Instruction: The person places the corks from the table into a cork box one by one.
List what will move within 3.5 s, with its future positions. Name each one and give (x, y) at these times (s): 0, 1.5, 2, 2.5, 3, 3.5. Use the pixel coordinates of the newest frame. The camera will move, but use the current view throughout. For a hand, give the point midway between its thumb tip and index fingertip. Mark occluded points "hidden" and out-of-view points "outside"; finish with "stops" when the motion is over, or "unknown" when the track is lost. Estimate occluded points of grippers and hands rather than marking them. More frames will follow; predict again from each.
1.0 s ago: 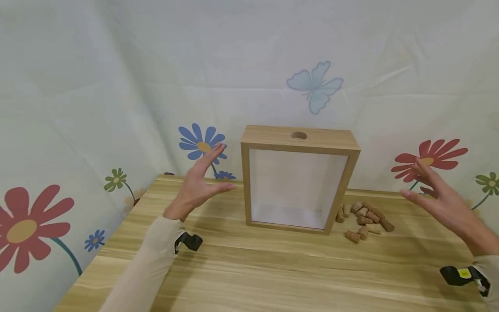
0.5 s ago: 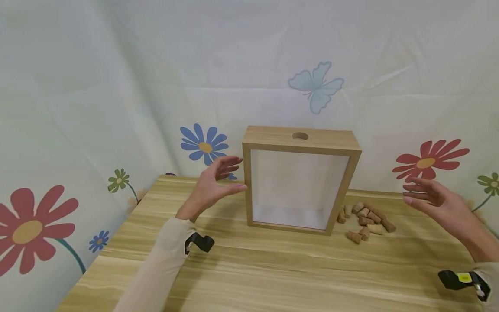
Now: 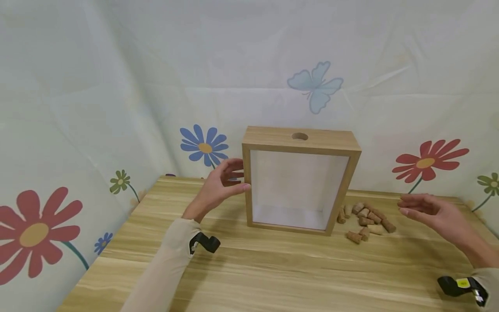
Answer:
brown cork: (389, 226) (390, 225) (395, 217) (389, 196) (387, 163) (379, 134)
right hand: (392, 203) (381, 221) (385, 214) (383, 194) (383, 164) (374, 136)

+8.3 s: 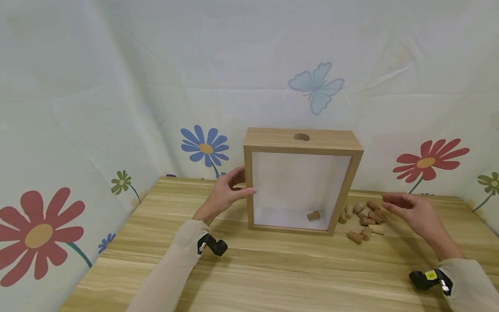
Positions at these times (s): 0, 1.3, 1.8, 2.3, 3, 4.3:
brown cork: (381, 215) (381, 215) (385, 215) (386, 207) (385, 174) (339, 125)
right hand: (374, 200) (372, 212) (378, 213) (378, 204) (379, 174) (334, 125)

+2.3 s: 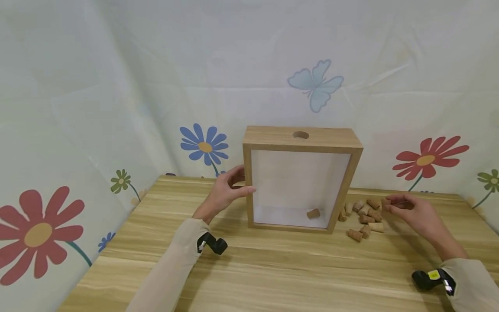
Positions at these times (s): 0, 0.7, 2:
brown cork: (386, 205) (385, 172) (338, 123)
right hand: (377, 202) (379, 172) (334, 123)

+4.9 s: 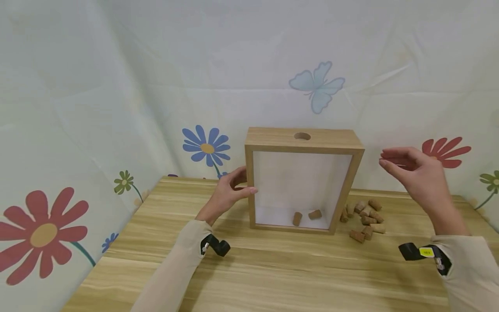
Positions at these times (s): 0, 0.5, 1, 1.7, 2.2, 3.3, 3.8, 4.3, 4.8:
brown cork: (375, 205) (375, 205) (375, 205) (375, 205) (374, 204) (379, 192) (378, 178) (381, 157) (364, 128)
right hand: (374, 158) (370, 176) (369, 187) (366, 197) (364, 200) (371, 188) (372, 176) (375, 154) (359, 128)

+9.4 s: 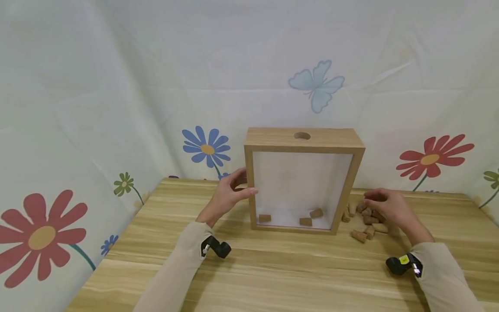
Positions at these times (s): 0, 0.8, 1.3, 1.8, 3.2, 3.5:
light brown cork: (362, 206) (361, 206) (362, 202) (365, 186) (346, 123) hidden
right hand: (356, 197) (353, 202) (358, 194) (359, 182) (344, 121) unknown

